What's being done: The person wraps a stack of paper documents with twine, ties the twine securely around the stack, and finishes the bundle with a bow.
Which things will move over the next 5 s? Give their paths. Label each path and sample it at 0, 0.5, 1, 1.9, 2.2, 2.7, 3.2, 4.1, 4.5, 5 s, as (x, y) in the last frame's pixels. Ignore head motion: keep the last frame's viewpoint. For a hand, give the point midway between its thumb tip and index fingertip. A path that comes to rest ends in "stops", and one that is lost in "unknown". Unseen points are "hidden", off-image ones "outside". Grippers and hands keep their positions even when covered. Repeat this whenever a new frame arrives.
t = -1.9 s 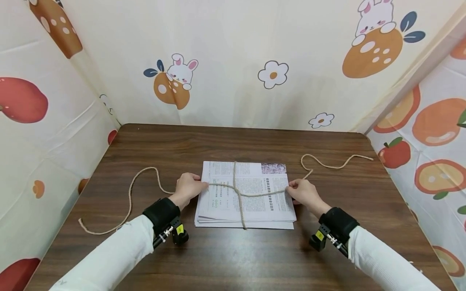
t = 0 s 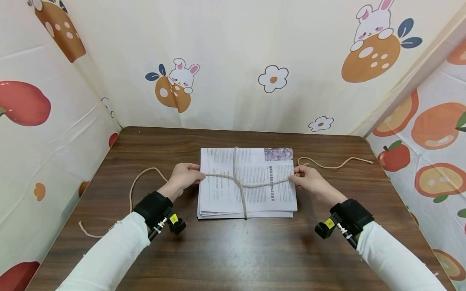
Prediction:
stack of folded newspapers: (247, 182) (247, 164) (250, 175) (250, 202) stops
length of tan twine: (240, 184) (240, 169) (244, 171) (245, 201) stops
left hand: (201, 173) (199, 160) (199, 172) (202, 212) (201, 213) (187, 198) (163, 184) (145, 196) (148, 191) (166, 178)
right hand: (292, 177) (295, 164) (300, 175) (297, 209) (307, 207) (318, 212) (319, 218) (302, 203) (294, 202) (284, 193)

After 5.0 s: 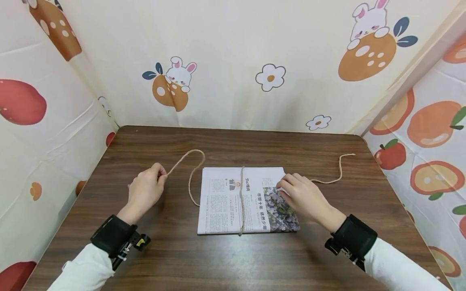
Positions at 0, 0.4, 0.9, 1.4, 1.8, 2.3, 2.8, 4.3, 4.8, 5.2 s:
left hand: (163, 177) (189, 173) (222, 174) (237, 179) (232, 178) (216, 183) (208, 186) (206, 190) stops
right hand: (280, 192) (264, 183) (243, 174) (241, 183) (251, 180) (280, 170) (305, 170) (319, 178) (344, 170) (346, 177)

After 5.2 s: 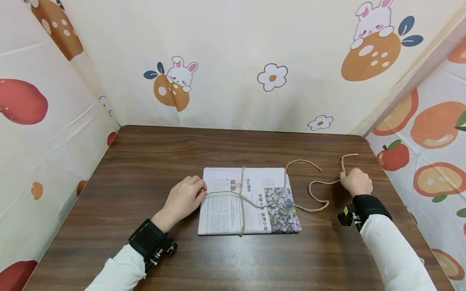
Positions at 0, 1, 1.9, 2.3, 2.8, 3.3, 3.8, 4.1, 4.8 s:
left hand: (204, 193) (205, 193) (224, 174) (232, 170) (225, 171) (223, 168) (224, 177) (226, 181) (232, 191)
right hand: (348, 179) (344, 157) (282, 155) (259, 165) (254, 170) (252, 180) (250, 205) stops

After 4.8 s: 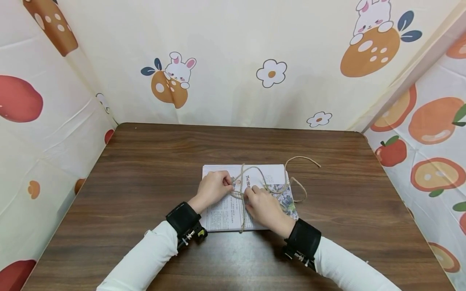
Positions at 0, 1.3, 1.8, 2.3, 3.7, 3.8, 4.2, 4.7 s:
left hand: (232, 188) (245, 197) (252, 203) (251, 203) (252, 206) (251, 206) (242, 207) (230, 214)
right hand: (247, 204) (255, 204) (262, 204) (273, 190) (288, 175) (289, 175) (299, 174) (317, 170)

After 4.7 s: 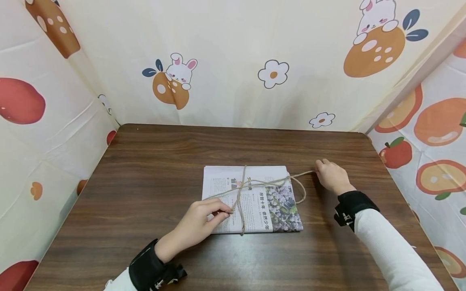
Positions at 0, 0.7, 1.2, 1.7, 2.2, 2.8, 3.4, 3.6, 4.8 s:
length of tan twine: (242, 188) (244, 189) (245, 189) (245, 188) (245, 188) (245, 189) (245, 193) (247, 198) (248, 192)
left hand: (231, 217) (206, 216) (195, 204) (193, 193) (233, 213) (232, 212) (222, 223) (221, 226) (234, 212)
right hand: (320, 171) (325, 172) (318, 173) (298, 177) (290, 182) (291, 182) (292, 179) (293, 179) (281, 189)

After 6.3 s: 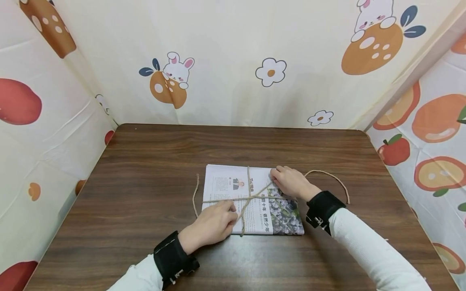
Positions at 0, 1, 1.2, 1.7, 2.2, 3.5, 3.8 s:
left hand: (232, 226) (244, 217) (242, 214) (238, 217) (238, 214) (236, 191) (233, 189)
right hand: (275, 181) (268, 194) (269, 192) (269, 187) (269, 187) (292, 180) (290, 174)

